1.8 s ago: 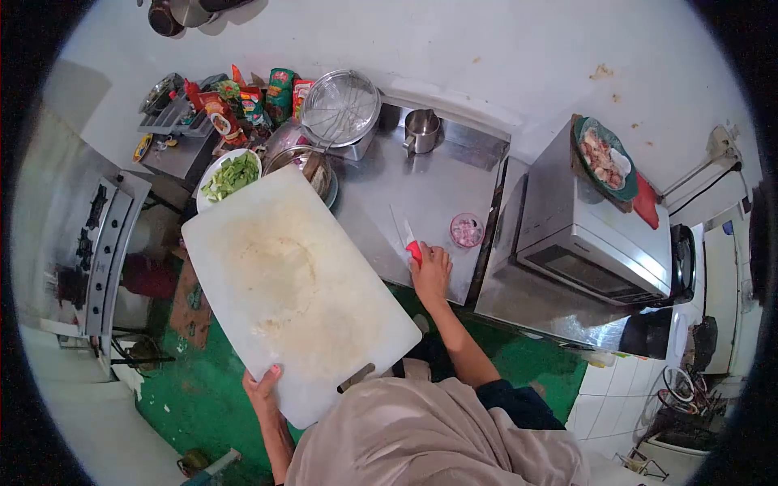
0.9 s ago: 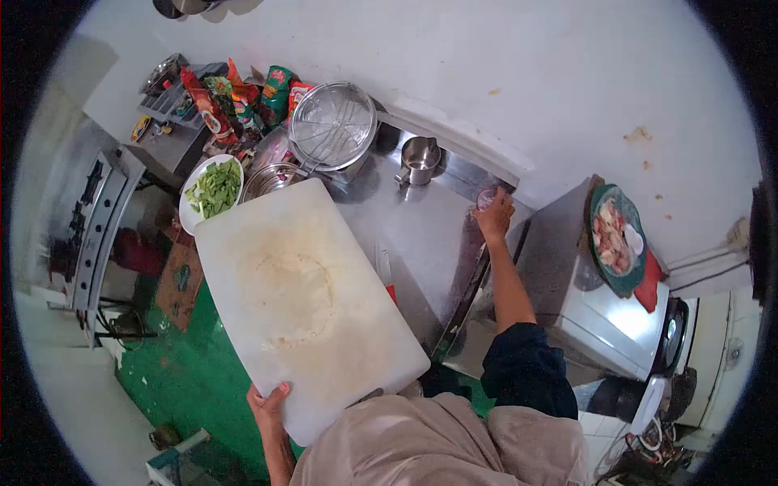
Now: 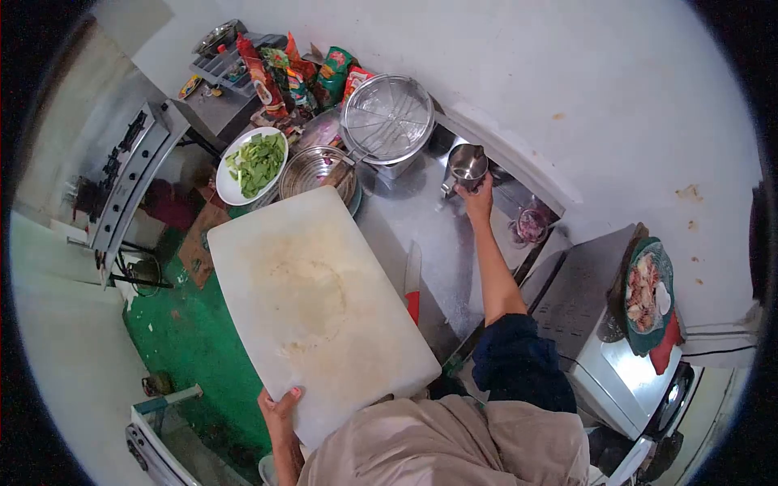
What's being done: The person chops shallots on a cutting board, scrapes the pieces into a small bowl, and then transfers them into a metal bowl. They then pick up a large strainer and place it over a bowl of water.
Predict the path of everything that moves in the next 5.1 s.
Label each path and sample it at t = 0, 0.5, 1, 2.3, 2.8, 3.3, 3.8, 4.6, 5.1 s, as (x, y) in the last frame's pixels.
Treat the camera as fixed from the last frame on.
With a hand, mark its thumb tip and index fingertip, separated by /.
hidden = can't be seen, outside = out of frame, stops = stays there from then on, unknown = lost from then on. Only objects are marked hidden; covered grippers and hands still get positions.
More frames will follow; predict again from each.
white cutting board: (319, 311) (312, 310) (301, 309) (391, 323) (403, 340) (408, 312) (425, 308) (430, 276) (430, 276)
red-handled knife: (413, 287) (413, 287) (413, 287) (510, 396) (477, 421) (473, 401) (461, 377) (487, 326) (441, 275)
small clear bowl of chopped shallots: (531, 224) (531, 224) (517, 213) (476, 185) stops
steel mug: (467, 166) (447, 151) stops
left hand: (294, 390)/(283, 373) (289, 392)/(278, 377) (278, 388)/(267, 374) (330, 366)/(335, 348) (352, 370)/(358, 361) (364, 358)/(380, 357) (405, 369)/(419, 378) (408, 365)/(412, 361) (266, 227)/(276, 226)
right hand: (453, 185)/(477, 167) (463, 185)/(490, 168) (523, 223)/(526, 219) (477, 413)/(490, 412) (445, 430)/(448, 435) (448, 414)/(456, 414) (439, 400)/(451, 395) (475, 354)/(489, 346) (428, 303)/(446, 294)

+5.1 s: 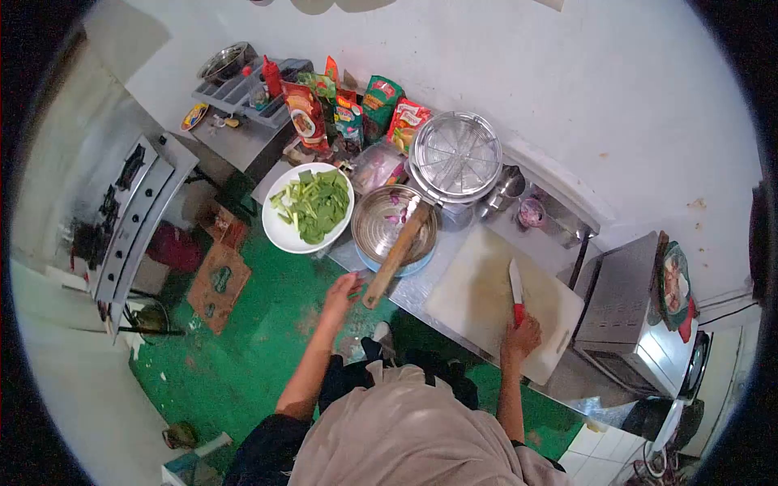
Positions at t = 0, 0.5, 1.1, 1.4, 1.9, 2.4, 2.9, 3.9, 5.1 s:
large wire strainer with wooden handle: (456, 156) (453, 157) (498, 153) (526, 168) (529, 163) (452, 128) (442, 142) (434, 150) (428, 136)
perforated metal bowl with shallot pieces: (393, 225) (394, 225) (395, 235) (393, 235) (395, 244) (387, 253) (389, 240) stops
left hand: (351, 276)/(355, 273) (369, 248)/(356, 236) (361, 253)/(356, 237) (358, 256)/(353, 234) (364, 265)/(360, 246) (351, 271)/(347, 254) (352, 259)/(338, 241) (437, 195)/(425, 191) (434, 182)/(431, 188)
right hand: (511, 324)/(526, 313) (372, 280)/(373, 273) (430, 328)/(439, 322) (448, 342)/(457, 335) (451, 339)/(457, 332) (456, 293)/(461, 290) (519, 277)/(520, 270) (546, 249)/(551, 238) (541, 214)/(544, 199)

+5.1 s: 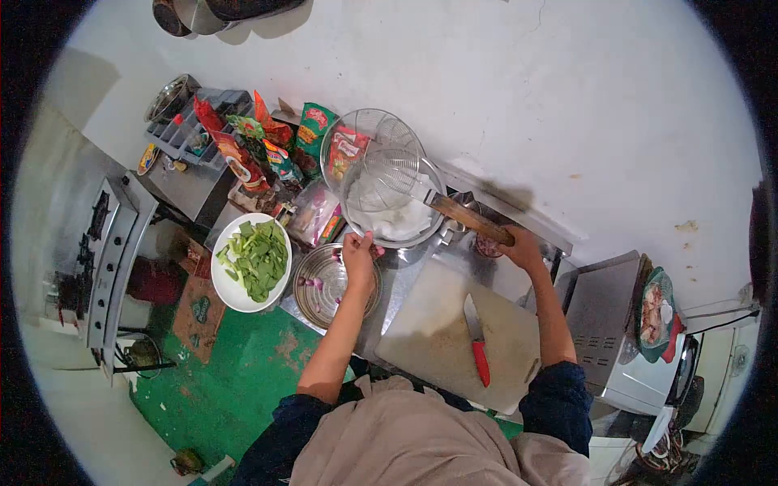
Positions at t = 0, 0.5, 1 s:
large wire strainer with wooden handle: (373, 160) (376, 177) (389, 159)
right hand: (499, 247)/(503, 228) (503, 260)/(511, 239) (508, 266)/(518, 244)

